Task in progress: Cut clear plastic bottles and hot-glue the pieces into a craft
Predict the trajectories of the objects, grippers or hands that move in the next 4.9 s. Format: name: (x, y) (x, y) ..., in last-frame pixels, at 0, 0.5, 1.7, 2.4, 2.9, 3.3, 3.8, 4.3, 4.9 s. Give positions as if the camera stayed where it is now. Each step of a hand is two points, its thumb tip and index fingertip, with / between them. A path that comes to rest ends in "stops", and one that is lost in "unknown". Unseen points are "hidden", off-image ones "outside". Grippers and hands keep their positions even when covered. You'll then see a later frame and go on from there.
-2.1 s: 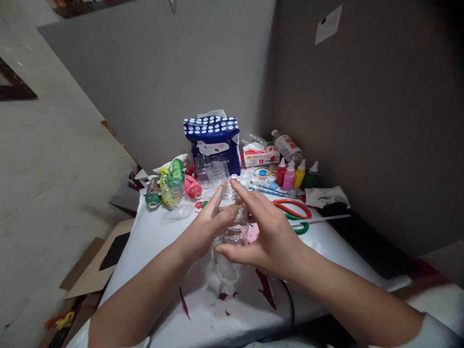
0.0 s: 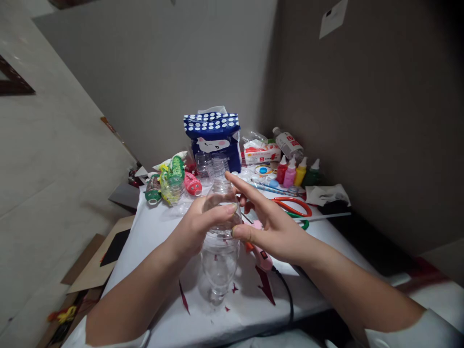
clear double-necked plastic bottle craft: (220, 238) (219, 236) (215, 213) (225, 199) (222, 206) (222, 221) (217, 227) (214, 237) (225, 229)
left hand: (236, 208)/(244, 199) (227, 203)/(242, 193) unknown
right hand: (230, 231)/(227, 174) (236, 218)/(228, 174) (217, 250)/(221, 182) (224, 231)/(237, 171) (220, 245)/(234, 176) (246, 220)/(239, 214) (237, 235)/(233, 239) (230, 238)/(228, 241) (225, 237)/(226, 240)

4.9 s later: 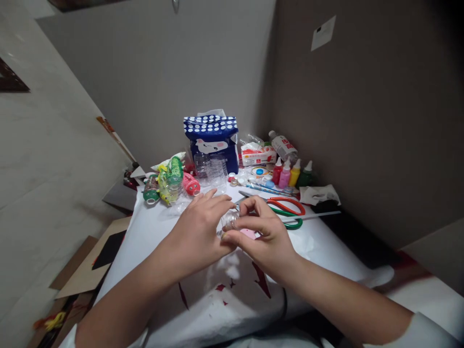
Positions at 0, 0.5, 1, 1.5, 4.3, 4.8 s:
clear double-necked plastic bottle craft: (224, 224) (226, 221) (217, 214) (212, 218) (217, 219) (186, 271)
left hand: (236, 232)/(241, 215) (241, 234)/(240, 200) (220, 216)/(229, 196) unknown
right hand: (224, 231)/(225, 233) (227, 226)/(226, 230) (237, 207)/(235, 213) (249, 200)/(242, 205) (253, 245)/(236, 244) (217, 300)/(213, 305)

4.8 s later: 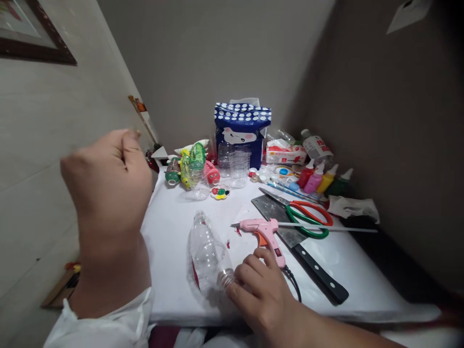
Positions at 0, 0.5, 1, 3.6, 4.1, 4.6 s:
clear double-necked plastic bottle craft: (207, 253) (203, 253) (208, 254) (224, 250) stops
right hand: (237, 288)/(230, 292) (230, 294)/(226, 296) (239, 304)/(225, 296) (243, 311)/(237, 312) (255, 293)/(242, 295) (257, 276)/(254, 288)

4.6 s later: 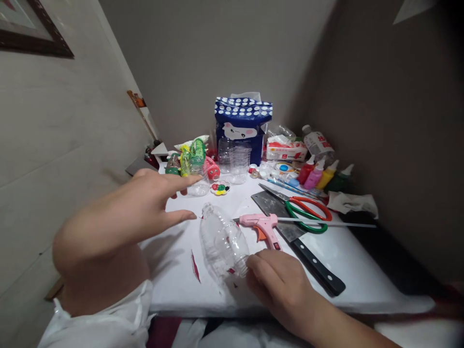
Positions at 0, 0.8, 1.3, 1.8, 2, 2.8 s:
clear double-necked plastic bottle craft: (223, 242) (259, 243) (262, 233) (248, 209) (241, 201) (201, 174)
pink hot glue gun: (265, 226) (265, 226) (265, 226) (265, 226) (265, 226) (277, 211)
right hand: (255, 269)/(252, 280) (279, 237)/(279, 241) (286, 231)/(286, 233) (301, 222)/(295, 216) (273, 234)/(287, 236) (280, 230)/(284, 220)

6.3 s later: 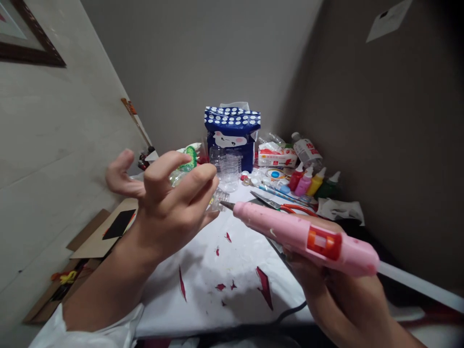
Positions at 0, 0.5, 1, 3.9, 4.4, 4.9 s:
clear double-necked plastic bottle craft: (190, 188) (189, 186) (192, 187) (206, 238) (204, 244) (191, 224)
pink hot glue gun: hidden (302, 228) (310, 216) (316, 260) (327, 250) (283, 197)
left hand: (207, 193)/(216, 191) (213, 191)/(216, 196) (218, 201)/(224, 201) (165, 215)/(213, 200) (147, 203)/(212, 202) (146, 223)/(202, 195)

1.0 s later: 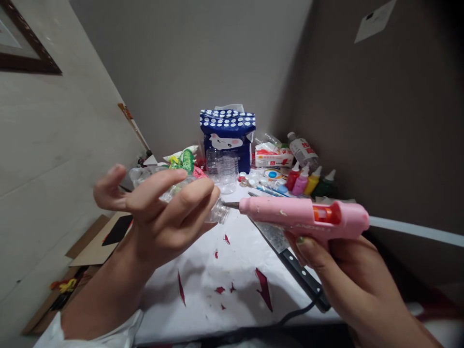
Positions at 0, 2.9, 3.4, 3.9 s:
clear double-necked plastic bottle craft: (186, 192) (198, 243) (197, 250) (183, 230)
pink hot glue gun: (303, 217) (309, 261) (317, 251) (278, 198)
left hand: (212, 204)/(218, 205) (153, 223)/(206, 204) (135, 212)/(206, 207) (133, 233)/(196, 199)
right hand: (292, 241)/(288, 242) (278, 280)/(282, 275) (288, 262)/(289, 233) (275, 209)/(268, 219)

